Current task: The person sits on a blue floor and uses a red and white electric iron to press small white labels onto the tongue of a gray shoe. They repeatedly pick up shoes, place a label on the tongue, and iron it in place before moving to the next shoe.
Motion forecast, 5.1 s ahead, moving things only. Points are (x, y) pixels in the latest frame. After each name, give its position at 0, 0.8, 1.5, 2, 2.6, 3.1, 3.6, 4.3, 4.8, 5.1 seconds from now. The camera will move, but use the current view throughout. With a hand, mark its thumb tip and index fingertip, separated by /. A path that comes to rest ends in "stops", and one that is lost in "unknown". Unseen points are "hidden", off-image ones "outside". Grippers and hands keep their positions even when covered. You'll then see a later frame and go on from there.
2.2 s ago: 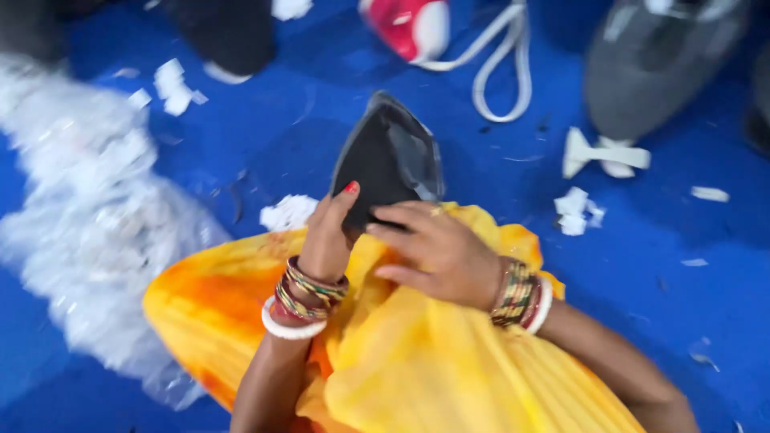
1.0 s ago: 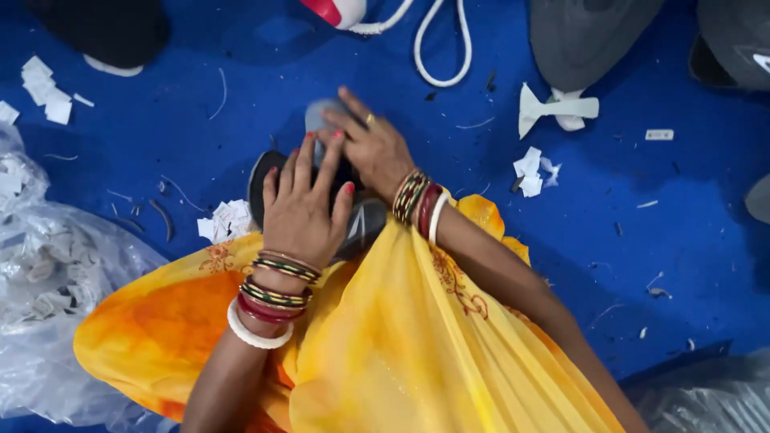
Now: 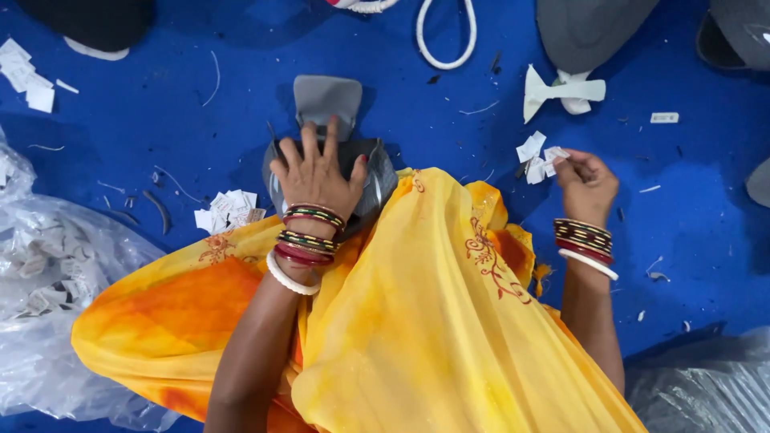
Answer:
red and white electric iron: (355, 5) (355, 5) (355, 5) (348, 21) (339, 37) (333, 85) (314, 84) outside stops
gray shoe upper: (330, 168) (322, 174) (315, 176) (319, 179) (324, 171) (328, 187) (332, 183) (304, 178) hidden hidden
small white label: (555, 155) (461, 121) (319, 99) (322, 105) (327, 89) hidden hidden hidden hidden hidden
left hand: (362, 164)/(328, 118) (357, 165)/(320, 120) (360, 170)/(305, 107) (364, 173)/(313, 112) (360, 170)/(313, 141) (356, 186)/(266, 141) (350, 184)/(276, 146) (276, 162)/(261, 132) (309, 146)/(308, 90) (324, 158)/(338, 117)
right hand: (559, 161)/(563, 153) (470, 121)/(469, 113) (320, 92)/(322, 80) (306, 35)/outside (300, 64)/(332, 22) (299, 103)/(331, 67) (282, 100)/(311, 61) (318, 16)/outside outside outside

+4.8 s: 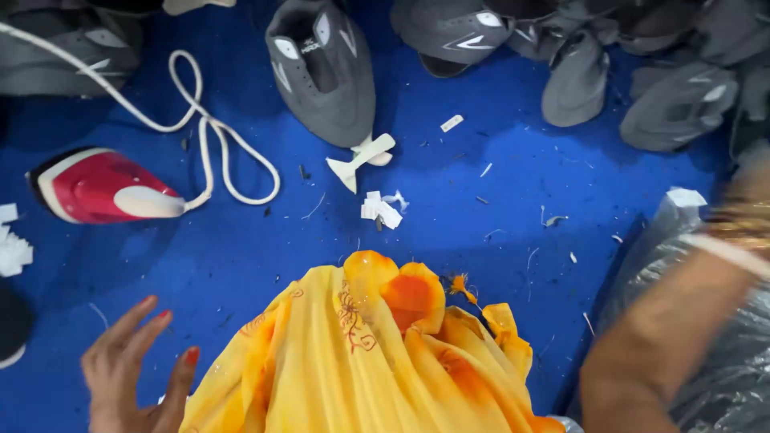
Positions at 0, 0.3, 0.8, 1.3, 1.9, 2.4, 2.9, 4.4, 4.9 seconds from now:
red and white electric iron: (106, 186) (106, 186) (106, 186) (106, 186) (106, 186) (106, 186) (106, 186) (166, 289) (163, 322)
gray shoe upper: (321, 70) (321, 70) (305, 124) (174, 375) (191, 384) (203, 364) (188, 396) (177, 409) (178, 417)
small white label: hidden hidden hidden hidden hidden (397, 236) (199, 319) (194, 309) (193, 321)
left hand: (195, 352)/(170, 318) (207, 356)/(201, 324) (234, 367)/(206, 331) (149, 410)/(180, 406) (229, 365)/(214, 331) (230, 348)/(221, 313) (237, 362)/(200, 335) (235, 356)/(218, 339) (232, 358)/(216, 346)
right hand: (643, 159)/(640, 138) (606, 85)/(593, 76) (345, 86)/(344, 63) (245, 347)/(204, 307) (236, 290)/(199, 292) (390, 239)/(387, 234) (203, 313)/(202, 307) (160, 300)/(178, 259) (164, 336)/(171, 291)

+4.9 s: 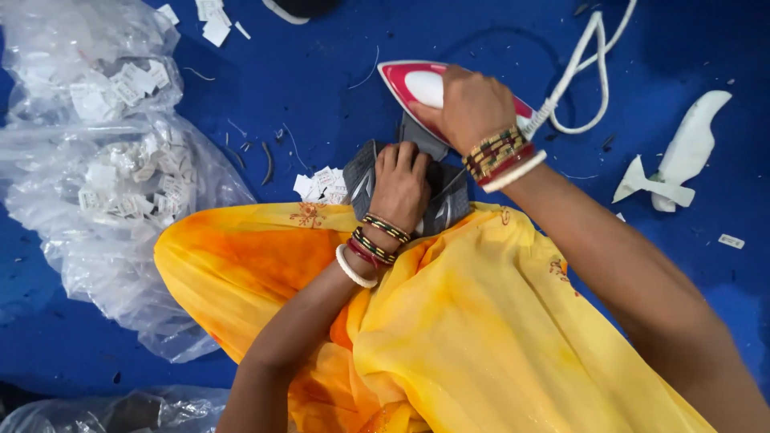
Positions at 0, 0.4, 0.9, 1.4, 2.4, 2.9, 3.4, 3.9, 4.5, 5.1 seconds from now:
red and white electric iron: (445, 99) (447, 93) outside (575, 1) stops
gray shoe upper: (407, 183) (409, 178) (425, 181) (766, 131) hidden hidden hidden hidden hidden hidden
gray shoe upper: hidden hidden hidden hidden outside (424, 163) (413, 140) (414, 144) (399, 154) (397, 158)
small white label: (443, 120) (443, 129) (442, 141) hidden hidden hidden hidden hidden hidden hidden
left hand: (424, 177)/(426, 156) (426, 173)/(427, 152) (411, 159)/(410, 136) (439, 146)/(455, 88) (542, 251)/(567, 208) (374, 197)/(389, 179) (430, 145)/(453, 108) (423, 156)/(451, 118) (421, 166)/(425, 117) (431, 170)/(421, 103)
right hand: (413, 107)/(451, 78) (418, 91)/(457, 70) (514, 52)/(546, 21) outside/(769, 216) outside (452, 210)/(428, 129) (521, 128)/(514, 97) (621, 226)/(629, 216) (438, 99)/(443, 93) (439, 97)/(442, 92)

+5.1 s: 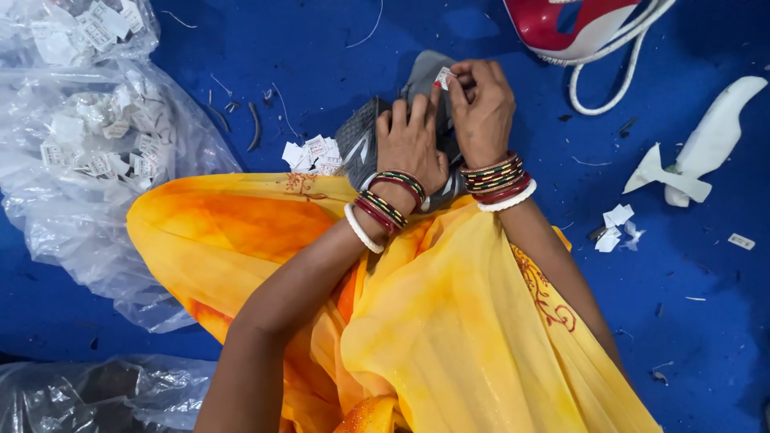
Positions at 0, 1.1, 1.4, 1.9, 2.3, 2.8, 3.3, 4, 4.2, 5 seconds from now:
red and white electric iron: (568, 24) (487, 41) (476, 86) (474, 88) outside outside (553, 17) stops
gray shoe upper: (403, 144) (415, 153) (415, 154) (415, 152) (416, 152) (443, 136) outside hidden hidden hidden
gray shoe upper: hidden hidden hidden hidden hidden hidden hidden outside outside (367, 192)
small white label: (444, 78) (453, 80) (453, 80) (453, 80) (453, 80) (471, 88) hidden hidden hidden hidden
left hand: (439, 158)/(432, 84) (435, 154)/(436, 125) (433, 151)/(433, 131) (432, 151)/(431, 132) (437, 150)/(428, 126) (436, 113)/(431, 86) (415, 101)/(424, 33) (476, 161)/(508, 140) (520, 189)/(539, 104) (410, 139)/(406, 70)
right hand: (453, 77)/(457, 72) (443, 47)/(491, 24) (439, 96)/(482, 76) (436, 97)/(477, 76) outside outside outside outside (697, 217)/(706, 192) (388, 187)/(371, 159)

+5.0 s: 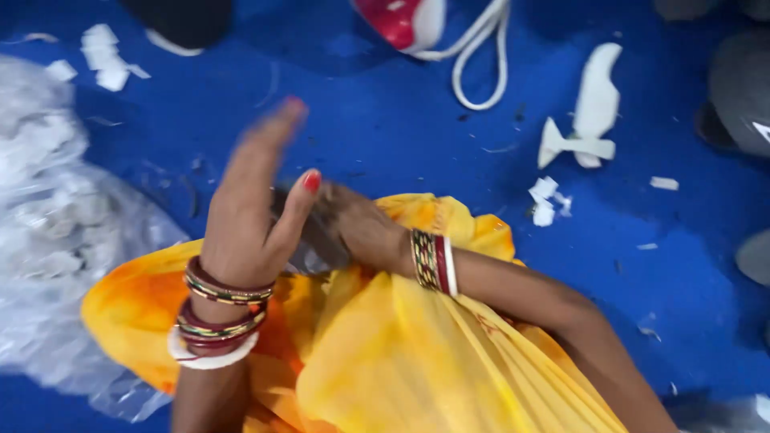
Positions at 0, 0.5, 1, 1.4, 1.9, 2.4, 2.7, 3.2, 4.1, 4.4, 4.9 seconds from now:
red and white electric iron: (401, 22) (401, 22) (401, 22) (401, 22) (401, 22) (401, 22) (401, 22) (401, 22) (433, 92) (423, 115) (402, 136)
gray shoe upper: (310, 235) (361, 171) (357, 181) (351, 180) (352, 186) (352, 180) (351, 180) (348, 183) (353, 185) (353, 188) (352, 197)
small white label: hidden hidden (582, 213) (571, 214) (510, 183) (402, 142) (400, 136) (385, 129) (394, 127) (393, 130) hidden
left hand: (314, 185)/(302, 126) (371, 193)/(377, 156) (378, 192)/(376, 149) (377, 187)/(371, 147) (377, 194)/(369, 150) (381, 193)/(373, 149) (379, 196)/(375, 146) (382, 199)/(381, 135) (384, 201)/(387, 130) (383, 199)/(387, 133) (368, 199)/(355, 143)
right hand: (330, 225)/(309, 203) (551, 191)/(548, 174) (584, 215)/(592, 204) (582, 212)/(581, 205) (525, 179)/(519, 171) (409, 145)/(408, 125) (405, 132)/(401, 126) (385, 123)/(378, 115) (428, 66)/(448, 36) (390, 120)/(431, 100) (369, 140)/(406, 117)

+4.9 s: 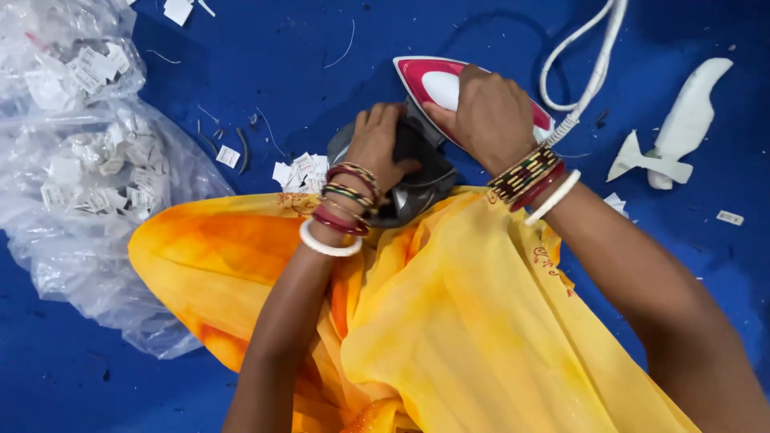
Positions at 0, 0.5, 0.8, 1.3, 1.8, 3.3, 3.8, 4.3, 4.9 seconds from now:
red and white electric iron: (463, 102) (467, 102) (453, 42) outside (516, 8) stops
gray shoe upper: (395, 166) (404, 161) (404, 162) (392, 165) (715, 71) hidden hidden hidden hidden
gray shoe upper: outside outside outside outside outside (395, 114) (345, 218) (372, 134) (375, 158)
left hand: (411, 170)/(404, 109) (412, 177)/(392, 95) (412, 165)/(405, 109) (387, 135)/(379, 117) (418, 105)/(419, 37) (358, 130)/(368, 126) (400, 124)/(390, 57) (432, 173)/(431, 144) (406, 156)/(410, 115)
right hand: (423, 105)/(466, 84) (426, 98)/(470, 80) (427, 30)/(474, 18) (533, 8)/outside (709, 214)/(693, 193) (511, 89)/(504, 84) (374, 196)/(355, 173) (604, 165)/(602, 144) (627, 194)/(633, 192)

